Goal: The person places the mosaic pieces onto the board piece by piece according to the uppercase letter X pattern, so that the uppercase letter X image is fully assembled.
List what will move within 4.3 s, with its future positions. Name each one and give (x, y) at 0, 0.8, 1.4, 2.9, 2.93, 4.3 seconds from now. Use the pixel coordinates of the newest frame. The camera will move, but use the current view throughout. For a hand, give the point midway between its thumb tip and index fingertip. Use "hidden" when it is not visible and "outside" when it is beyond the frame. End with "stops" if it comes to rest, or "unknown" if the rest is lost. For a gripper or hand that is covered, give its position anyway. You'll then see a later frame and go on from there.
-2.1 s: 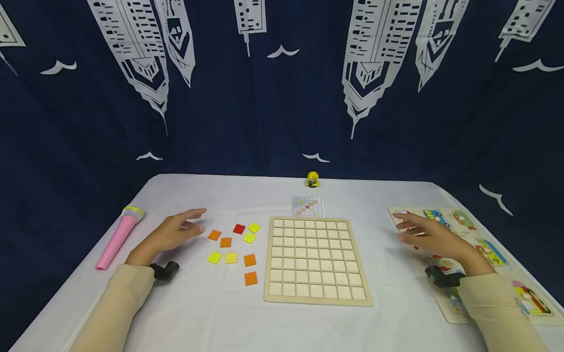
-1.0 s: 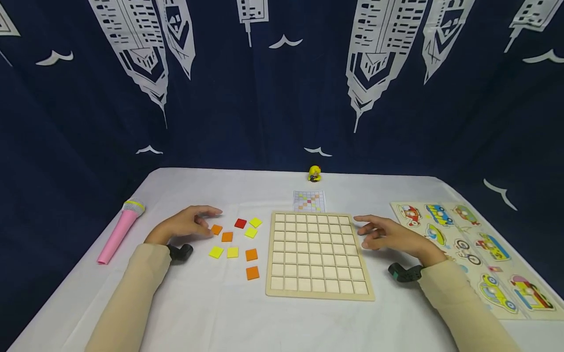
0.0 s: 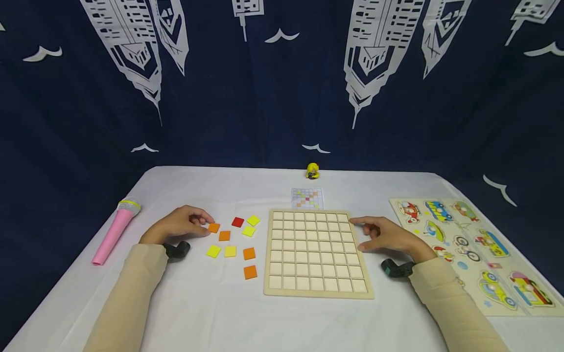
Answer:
orange square mosaic tile: (213, 228) (219, 218) (244, 212) (287, 222) stops
left hand: (217, 229) (224, 219) (248, 214) (290, 224) (290, 224) (269, 211)

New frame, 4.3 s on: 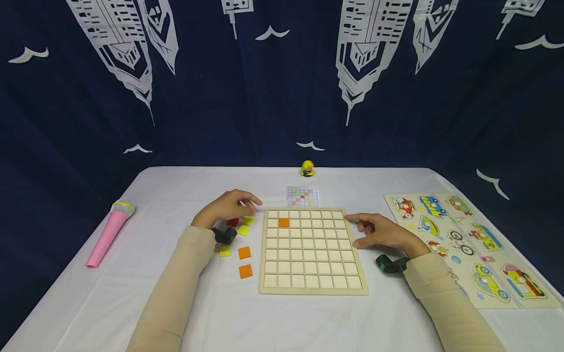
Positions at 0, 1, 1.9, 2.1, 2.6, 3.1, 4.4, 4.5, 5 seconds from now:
yellow square mosaic tile: (248, 219) (249, 218) (263, 207) (268, 206) (280, 208) (295, 209) (328, 221) stops
left hand: (263, 209) (252, 219) (266, 209) (271, 209) (282, 210) (298, 212) (331, 222) stops

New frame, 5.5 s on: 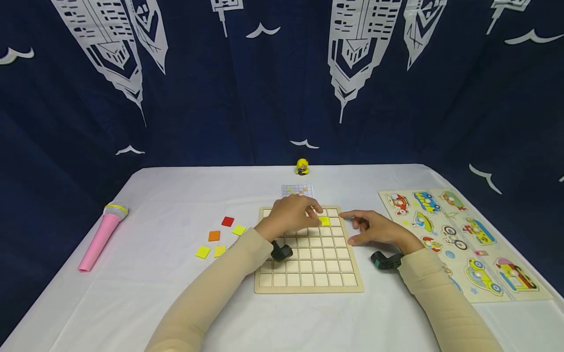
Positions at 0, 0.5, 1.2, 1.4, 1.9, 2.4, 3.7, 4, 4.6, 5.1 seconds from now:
orange square mosaic tile: (214, 236) (214, 236) (214, 236) (214, 236) (214, 236) (214, 236) (213, 222) (228, 221) (249, 228) (265, 228)
left hand: (327, 218) (307, 222) (261, 228) (246, 224) (218, 226) (218, 234) (217, 224) (230, 224) (251, 230) (266, 229)

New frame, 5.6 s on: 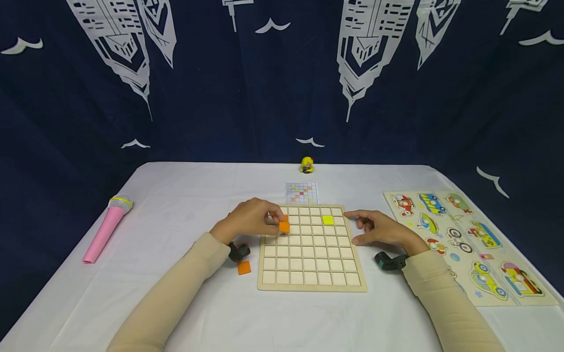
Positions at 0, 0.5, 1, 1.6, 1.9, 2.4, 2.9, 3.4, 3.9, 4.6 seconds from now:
orange square mosaic tile: (284, 227) (294, 229) stops
left hand: (285, 228) (295, 230) (296, 230) (296, 227) (292, 223) (268, 226) (236, 227) (217, 237) (211, 248) (213, 247)

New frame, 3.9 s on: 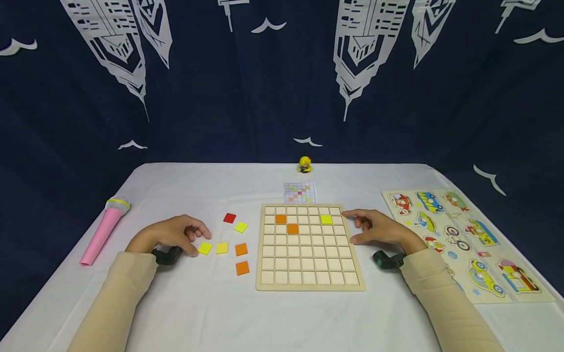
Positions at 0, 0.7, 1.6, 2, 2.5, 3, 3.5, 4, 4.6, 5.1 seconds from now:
yellow square mosaic tile: (204, 248) (208, 244) (213, 232) (226, 227) (243, 224) (268, 223) (288, 224) (304, 225) (313, 226) (316, 229)
left hand: (209, 248) (211, 247) (215, 235) (227, 230) (243, 227) (268, 226) (288, 227) (305, 228) (314, 229) (317, 230)

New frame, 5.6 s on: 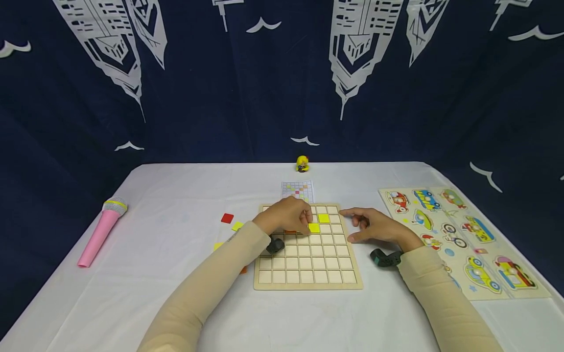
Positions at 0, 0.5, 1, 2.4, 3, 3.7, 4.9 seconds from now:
red square mosaic tile: (227, 218) (227, 218) (227, 218) (227, 218) (227, 217) (233, 208) (273, 222)
left hand: (315, 229) (308, 218) (283, 213) (232, 218) (231, 219) (239, 211) (277, 224)

